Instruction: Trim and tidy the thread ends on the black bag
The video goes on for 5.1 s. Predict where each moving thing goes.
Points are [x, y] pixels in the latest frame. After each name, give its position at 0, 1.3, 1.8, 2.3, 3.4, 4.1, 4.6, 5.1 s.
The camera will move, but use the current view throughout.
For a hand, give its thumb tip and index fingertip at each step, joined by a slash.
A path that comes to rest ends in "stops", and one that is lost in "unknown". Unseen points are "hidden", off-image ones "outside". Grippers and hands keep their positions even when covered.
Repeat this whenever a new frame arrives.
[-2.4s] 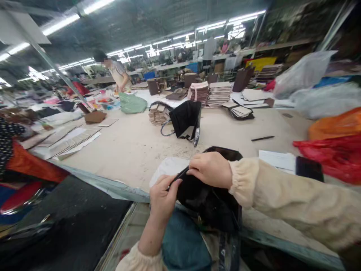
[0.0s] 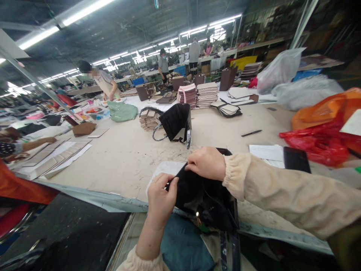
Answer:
black bag with straps: [206, 196] [205, 192] [204, 174] [203, 176] [204, 191] [204, 193] [205, 188] [206, 187]
left hand: [176, 179]/[177, 182] [182, 171]/[182, 177] unknown
right hand: [186, 167]/[192, 166] [191, 159]/[197, 159] [188, 159]/[191, 154] [189, 160]/[192, 158] [196, 154]/[194, 151] [196, 153]/[197, 153] [202, 149]/[199, 145] [201, 148]/[200, 148]

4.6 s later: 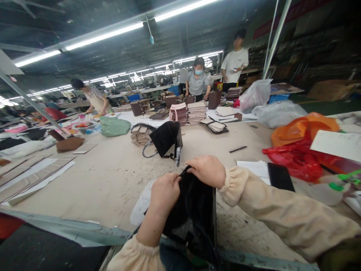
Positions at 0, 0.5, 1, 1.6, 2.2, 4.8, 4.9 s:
black bag with straps: [193, 213] [194, 212] [194, 214] [193, 214] [195, 210] [179, 205] [177, 211]
left hand: [179, 178]/[180, 180] [180, 178]/[180, 182] [184, 177]/[183, 174] [184, 172]/[184, 176] [187, 170]/[185, 175] [148, 190]/[148, 200] [147, 197]/[145, 208]
right hand: [190, 169]/[187, 165] [188, 168]/[189, 167] [188, 168]/[191, 168] [193, 166]/[194, 164] [193, 164]/[197, 166] [213, 195]/[207, 195] [210, 191]/[205, 192]

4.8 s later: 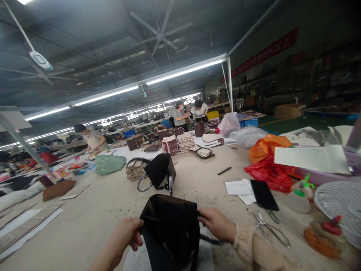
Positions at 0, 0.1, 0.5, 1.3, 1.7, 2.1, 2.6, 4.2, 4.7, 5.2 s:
black bag with straps: [171, 232] [169, 237] [160, 248] [170, 258] [183, 256] [182, 258] [176, 259] [172, 236] [173, 232] [171, 245]
left hand: [143, 220]/[143, 230] [141, 227]/[140, 237] [130, 248]/[126, 268] outside [177, 242]/[174, 252] [184, 265]/[174, 258] [159, 242]/[158, 256] unknown
right hand: [200, 216]/[195, 218] [196, 212]/[193, 215] [185, 205]/[179, 206] [186, 217]/[181, 217] [193, 215]/[179, 207] [188, 221]/[174, 212] [181, 222]/[174, 216] [180, 227]/[174, 218] [180, 228]/[177, 219] [177, 223]/[177, 218]

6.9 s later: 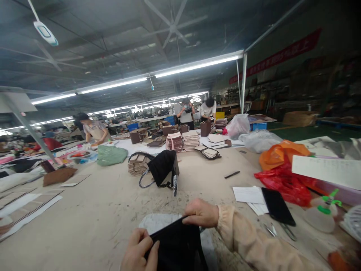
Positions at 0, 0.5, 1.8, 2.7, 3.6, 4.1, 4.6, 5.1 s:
black bag with straps: [177, 247] [176, 262] [175, 263] [175, 261] [172, 269] outside [170, 269] [171, 266]
left hand: [159, 238]/[156, 251] [157, 237]/[155, 251] [156, 234]/[151, 250] [154, 231]/[150, 247] [155, 234]/[152, 249] [151, 241]/[150, 248] [151, 244]/[151, 255] [148, 239]/[148, 249]
right hand: [184, 221]/[185, 223] [184, 218]/[188, 222] [183, 217]/[184, 219] [184, 221]/[179, 216] [170, 236]/[169, 222] [164, 226]/[168, 224] stops

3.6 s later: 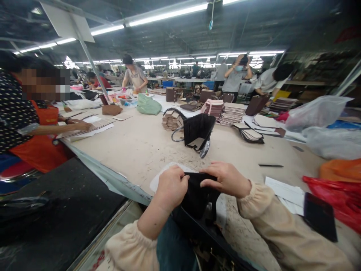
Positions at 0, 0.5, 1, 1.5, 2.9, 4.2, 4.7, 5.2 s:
left hand: [187, 176]/[183, 185] [184, 179]/[183, 183] [185, 181]/[184, 188] [181, 177]/[180, 184] [179, 176]/[177, 182] [178, 178]/[176, 186] [176, 176]/[173, 185] [175, 175]/[173, 184]
right hand: [201, 183]/[200, 174] [195, 175]/[198, 175] [197, 175]/[196, 174] [196, 175]/[198, 175] [186, 177]/[191, 177] stops

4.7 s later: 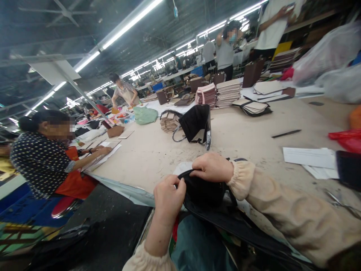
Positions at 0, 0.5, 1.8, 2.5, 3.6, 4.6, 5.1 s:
black bag with straps: [208, 198] [208, 196] [207, 199] [206, 197] [226, 195] [223, 188] [228, 182]
left hand: [182, 179]/[181, 188] [180, 178]/[181, 187] [180, 179]/[180, 187] [179, 178]/[180, 188] [208, 178]/[190, 159] [207, 160]/[205, 156] [208, 151]/[205, 154]
right hand: [191, 174]/[200, 173] [190, 174]/[199, 173] [189, 175]/[192, 175] [194, 179]/[200, 175] [226, 165]/[236, 170] [234, 164]/[242, 170] [234, 160]/[244, 166]

